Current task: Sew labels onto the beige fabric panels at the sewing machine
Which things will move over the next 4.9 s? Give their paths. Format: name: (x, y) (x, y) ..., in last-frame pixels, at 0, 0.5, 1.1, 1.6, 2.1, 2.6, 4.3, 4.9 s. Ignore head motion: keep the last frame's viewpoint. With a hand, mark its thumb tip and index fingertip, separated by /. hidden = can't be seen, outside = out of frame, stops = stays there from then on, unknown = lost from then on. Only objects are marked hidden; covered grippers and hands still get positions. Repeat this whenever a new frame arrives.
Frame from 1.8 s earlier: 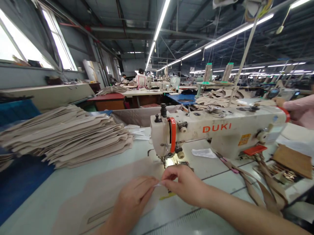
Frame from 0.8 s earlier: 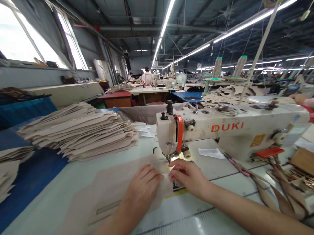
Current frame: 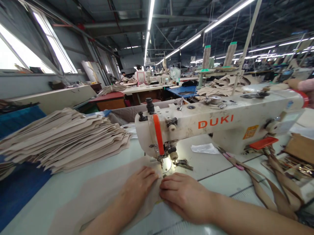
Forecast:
beige fabric panel with zipper: (110, 195) (111, 194) (110, 193) (106, 200) (107, 198) (114, 192) hidden hidden
small white label: hidden hidden hidden (132, 179) (135, 175) (137, 172) hidden hidden
left hand: (152, 176)/(160, 180) (152, 178)/(160, 178) (149, 179)/(161, 177) (149, 185)/(159, 179) (155, 183)/(161, 173) (156, 182)/(163, 172) unknown
right hand: (165, 204)/(161, 203) (165, 202)/(161, 202) (166, 200)/(161, 202) (165, 186)/(161, 181) (165, 183)/(162, 177) (166, 178)/(164, 175) (168, 183)/(167, 189) (170, 181)/(167, 188)

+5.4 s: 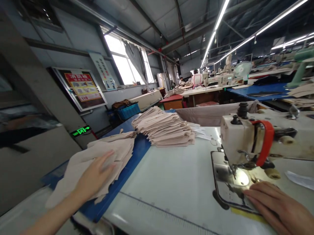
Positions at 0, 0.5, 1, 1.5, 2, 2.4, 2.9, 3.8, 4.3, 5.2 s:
beige fabric panel with zipper: (91, 168) (78, 182) (111, 197) (169, 195) (175, 191) (178, 181) (189, 169) (186, 177) (186, 177) (189, 174)
small white label: hidden hidden hidden hidden hidden hidden (313, 174) (264, 191) (220, 190) (236, 180)
left hand: (118, 161)/(117, 153) (105, 187)/(109, 189) (148, 180)/(153, 184) unknown
right hand: (252, 201)/(241, 196) (254, 204)/(244, 197) (245, 210)/(236, 209) (203, 185)/(202, 197) (210, 211)/(206, 193) (219, 200)/(212, 176) (303, 185)/(292, 185) (275, 196)/(274, 203) (241, 187)/(231, 176) (233, 177)/(233, 173)

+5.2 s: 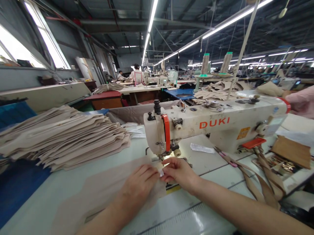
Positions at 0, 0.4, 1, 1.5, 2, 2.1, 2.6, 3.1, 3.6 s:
beige fabric panel with zipper: (110, 196) (110, 192) (112, 190) (113, 189) (112, 191) (112, 192) (111, 196) (113, 189) (113, 192)
small white label: (161, 173) (160, 175) (161, 176) (161, 175) (150, 175) (148, 175) (137, 175) (139, 168) (140, 169)
left hand: (153, 176)/(160, 177) (156, 174)/(160, 180) (154, 174)/(161, 178) (155, 173)/(162, 176) (154, 175)/(162, 178) (155, 177)/(163, 177) (157, 183)/(162, 172) (160, 175)/(164, 167) (160, 175)/(164, 167)
right hand: (160, 171)/(161, 166) (163, 205)/(159, 201) (164, 203)/(159, 200) (165, 202)/(159, 199) (167, 189)/(164, 190) (167, 183)/(165, 182) (166, 177)/(164, 176) (167, 172)/(166, 173) (167, 173)/(166, 173)

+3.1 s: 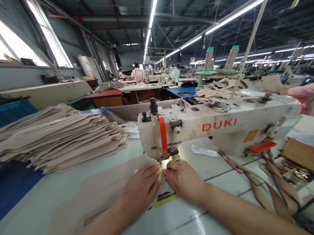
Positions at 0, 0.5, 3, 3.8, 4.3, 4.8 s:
beige fabric panel with zipper: (108, 195) (108, 196) (47, 123) stops
beige fabric panel with zipper: hidden hidden hidden outside (23, 221) (109, 188)
small white label: (136, 172) (137, 172) (82, 113) stops
small white label: hidden hidden hidden hidden (205, 151) (199, 147)
left hand: (158, 180)/(162, 171) (158, 181)/(163, 171) outside outside unknown
right hand: (166, 177)/(165, 178) (166, 178)/(165, 177) (167, 195)/(161, 194) (166, 190)/(161, 192) (170, 186)/(172, 187) (209, 150)/(207, 153)

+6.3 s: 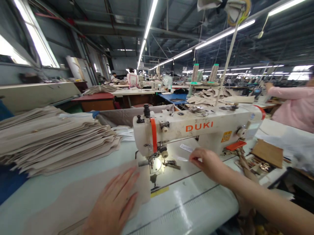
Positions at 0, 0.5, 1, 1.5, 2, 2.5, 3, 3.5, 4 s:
beige fabric panel with zipper: (93, 199) (84, 209) (88, 207) (91, 201) (93, 197) (92, 198) (92, 202) (100, 191) (102, 189)
small white label: (185, 159) (138, 181) (144, 182) hidden hidden hidden (120, 182) (127, 172) (128, 171)
left hand: (135, 196)/(141, 175) (129, 186)/(138, 183) (132, 190)/(144, 189) (138, 186)/(148, 186) (136, 186)/(150, 182) (135, 187)/(149, 183) (136, 190)/(148, 184) (144, 178)/(152, 173) (145, 177)/(152, 172)
right hand: (189, 161)/(188, 164) (151, 179)/(149, 184) (150, 211)/(144, 208) (150, 209)/(145, 208) (150, 208)/(145, 206) (152, 202)/(148, 200) (152, 184)/(151, 185) (156, 175)/(154, 177) (156, 176)/(155, 177)

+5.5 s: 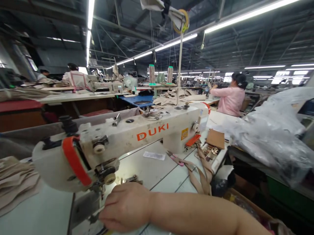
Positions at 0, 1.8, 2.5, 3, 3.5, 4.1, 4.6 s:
small white label: (154, 155) (154, 155) (154, 155) (154, 155) (151, 158) (154, 160) (154, 163)

